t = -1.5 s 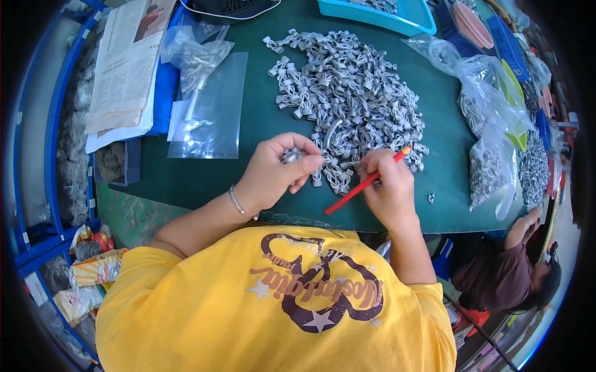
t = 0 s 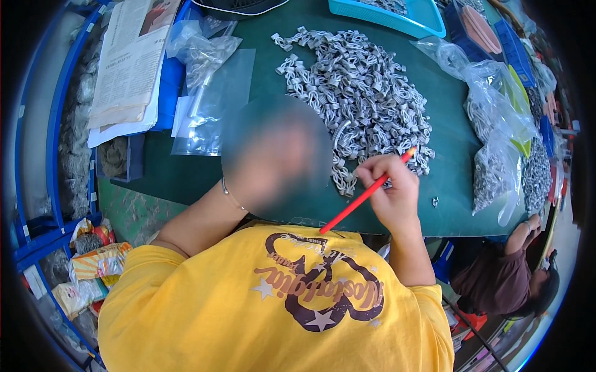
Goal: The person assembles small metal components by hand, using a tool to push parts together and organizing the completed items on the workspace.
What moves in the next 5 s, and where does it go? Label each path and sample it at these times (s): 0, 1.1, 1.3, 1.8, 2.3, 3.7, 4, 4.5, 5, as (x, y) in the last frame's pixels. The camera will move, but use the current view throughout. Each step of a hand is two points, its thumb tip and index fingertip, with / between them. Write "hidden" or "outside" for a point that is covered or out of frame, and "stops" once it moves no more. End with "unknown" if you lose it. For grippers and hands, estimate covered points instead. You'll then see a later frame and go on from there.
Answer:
red pencil-like tool: (368, 192) (372, 197) (368, 188) (367, 210) (358, 194) (353, 181) (366, 197) (364, 197) (377, 216)
bunch of small metal parts: hidden hidden hidden (308, 165) (295, 151) (288, 151) (302, 166) (302, 171) (305, 165)
twisted metal connector: hidden (345, 168) (347, 160) (326, 168) hidden hidden hidden hidden hidden
twisted metal connector: hidden hidden hidden hidden hidden hidden (339, 165) (339, 171) (323, 172)
left hand: (300, 149)/(308, 132) (325, 178)/(327, 162) (327, 174)/(329, 157) (318, 151)/(326, 143) (321, 148)/(318, 133) (313, 155)/(311, 146) (327, 176)/(326, 160) (329, 183)/(329, 165) (314, 149)/(321, 142)
right hand: (364, 171)/(378, 176) (356, 169)/(378, 167) (355, 169)/(380, 166) (345, 179)/(376, 188) (336, 171)/(368, 170) (353, 164)/(361, 167) (351, 173)/(374, 177) (351, 174)/(371, 169) (360, 180)/(385, 182)

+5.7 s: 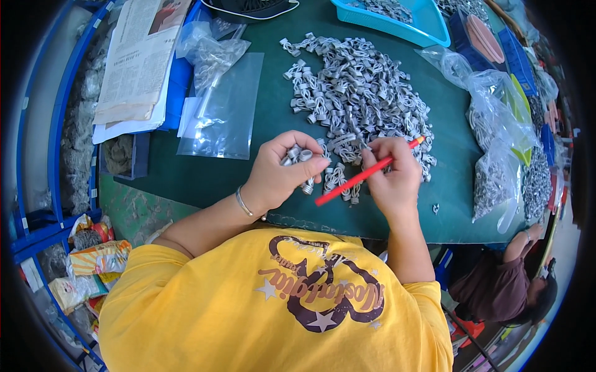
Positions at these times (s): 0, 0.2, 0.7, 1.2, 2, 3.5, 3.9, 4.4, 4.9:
red pencil-like tool: (370, 171) (384, 201) (370, 199) (371, 205) (367, 188) (450, 172) (464, 295) (448, 260) (365, 203)
bunch of small metal parts: (300, 163) (307, 169) (306, 173) (307, 172) (301, 164) (405, 169) (447, 278) hidden hidden
twisted metal connector: (359, 138) (348, 163) (343, 172) (347, 169) hidden hidden hidden hidden hidden
twisted metal connector: hidden hidden hidden hidden hidden hidden (312, 149) (335, 165) (346, 169)
left hand: (322, 162)/(317, 152) (334, 179)/(332, 155) (335, 183)/(332, 166) (330, 170)/(331, 161) (328, 172)/(328, 150) (358, 118)/(359, 108) (296, 151)/(304, 140) (318, 164)/(322, 156) (327, 175)/(331, 160)
right hand: (366, 155)/(382, 157) (369, 163)/(386, 164) (354, 176)/(375, 170) (354, 185)/(389, 185) (357, 171)/(375, 172) (438, 150)/(423, 137) (463, 279)/(462, 270) (458, 233)/(456, 235) (355, 182)/(376, 183)

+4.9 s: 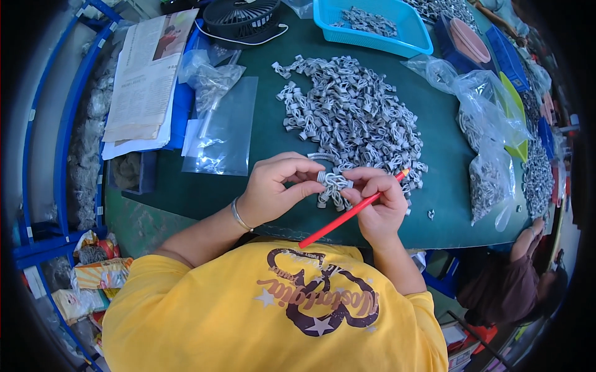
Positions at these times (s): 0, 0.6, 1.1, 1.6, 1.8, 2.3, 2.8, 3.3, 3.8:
red pencil-like tool: (354, 210) (368, 212) (360, 214) (373, 210) (372, 215) (373, 217) (368, 221) (366, 218) (389, 217)
bunch of small metal parts: hidden hidden hidden (314, 184) (315, 186) (309, 187) (309, 184) (297, 192) (313, 188)
twisted metal connector: (334, 179) (347, 182) hidden hidden hidden hidden hidden hidden hidden
left hand: (317, 186)/(320, 172) (326, 190)/(331, 173) (316, 163)/(320, 165) (331, 197)/(333, 177) (332, 196)/(334, 180) (331, 198)/(332, 180) (328, 192)/(333, 178) (317, 167)/(322, 166) (334, 201)/(336, 179)
right hand: (344, 192)/(364, 191) (355, 193)/(388, 191) (347, 209)/(365, 203) (357, 194)/(378, 194) (356, 197)/(384, 197) (362, 192)/(381, 191) (356, 197)/(387, 199) (365, 208)/(366, 204) (369, 184)/(385, 186)

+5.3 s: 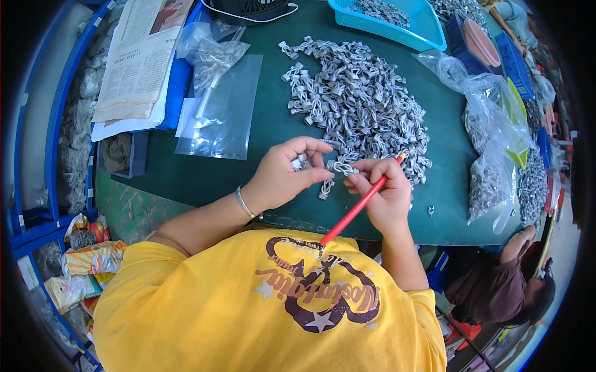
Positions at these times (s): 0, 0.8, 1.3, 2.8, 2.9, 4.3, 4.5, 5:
red pencil-like tool: (363, 201) (371, 205) (343, 198) (379, 194) (374, 187) (372, 206) (368, 203) (361, 214)
bunch of small metal parts: (300, 163) (303, 166) (285, 165) (297, 161) (291, 159) (305, 171) (306, 170) (311, 183)
twisted metal connector: hidden hidden hidden hidden hidden (339, 177) (343, 173) (327, 180)
left hand: (326, 173)/(328, 154) (331, 175)/(333, 162) (295, 124)/(296, 128) (301, 144)/(311, 141) (297, 138)/(306, 135) (329, 185)/(327, 168) (330, 182)/(331, 165) (323, 162)/(335, 156)
right hand: (353, 177)/(371, 180) (356, 185)/(390, 189) (326, 196)/(347, 186) (371, 170)/(388, 176) (368, 166)/(383, 173) (358, 177)/(375, 177) (354, 180)/(375, 177) (344, 187)/(370, 194)

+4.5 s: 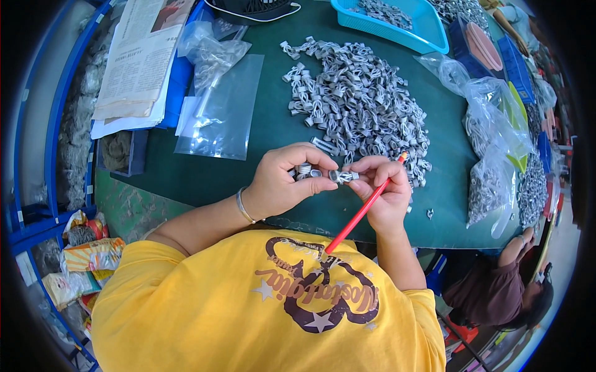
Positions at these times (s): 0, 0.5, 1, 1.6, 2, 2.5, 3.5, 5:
red pencil-like tool: (367, 206) (360, 217) (343, 170) (357, 194) (363, 203) (365, 200) (370, 192) (409, 148)
bunch of small metal parts: (305, 172) (311, 185) (290, 162) (302, 166) (301, 168) (300, 165) (298, 156) (349, 147)
twisted metal connector: (343, 176) (327, 182) hidden hidden hidden hidden hidden hidden
left hand: (329, 185)/(331, 167) (323, 164)/(335, 158) (309, 153)/(306, 144) (326, 177)/(326, 162) (326, 178)/(325, 162) (325, 175)/(328, 160) (320, 161)/(325, 142) (367, 144)/(365, 124)
right hand: (354, 182)/(375, 180) (343, 190)/(370, 197) (345, 160)/(350, 152) (347, 173)/(363, 181) (354, 172)/(367, 170) (350, 181)/(378, 181) (358, 152)/(376, 155) (384, 128)/(364, 119)

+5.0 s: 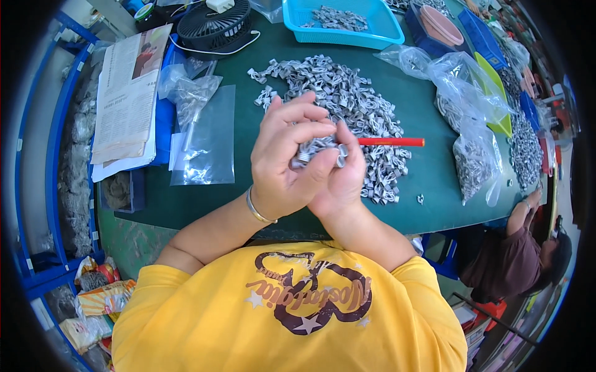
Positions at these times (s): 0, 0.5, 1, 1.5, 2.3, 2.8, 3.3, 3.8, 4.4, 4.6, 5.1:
red pencil-like tool: (377, 141) (470, 272) (462, 252) (358, 204) (352, 203) (465, 104) (370, 124) (359, 150) (374, 177) (374, 172) (390, 184)
bunch of small metal parts: (319, 153) (447, 253) hidden hidden hidden hidden hidden hidden hidden hidden hidden
handful of grey metal connectors: hidden hidden hidden hidden hidden hidden hidden hidden (328, 84) (322, 105) hidden
left hand: (332, 145)/(326, 129) (300, 173)/(304, 159) (304, 159)/(311, 153) (312, 172)/(317, 159) (318, 172)/(316, 159) (303, 167)/(301, 161) (283, 81)/(279, 71) (317, 139)/(321, 123) (327, 93)/(331, 81) (323, 116)/(334, 104) (331, 183)/(340, 166)
right hand: (350, 128)/(329, 124) (463, 251)/(459, 243) (458, 230)/(455, 230) (345, 177)/(361, 176) (333, 180)/(361, 180) (470, 91)/(477, 101) (362, 109)/(372, 96) (352, 145)/(358, 138) (370, 165)/(381, 153) (367, 163)/(381, 152) (391, 154)/(400, 154)

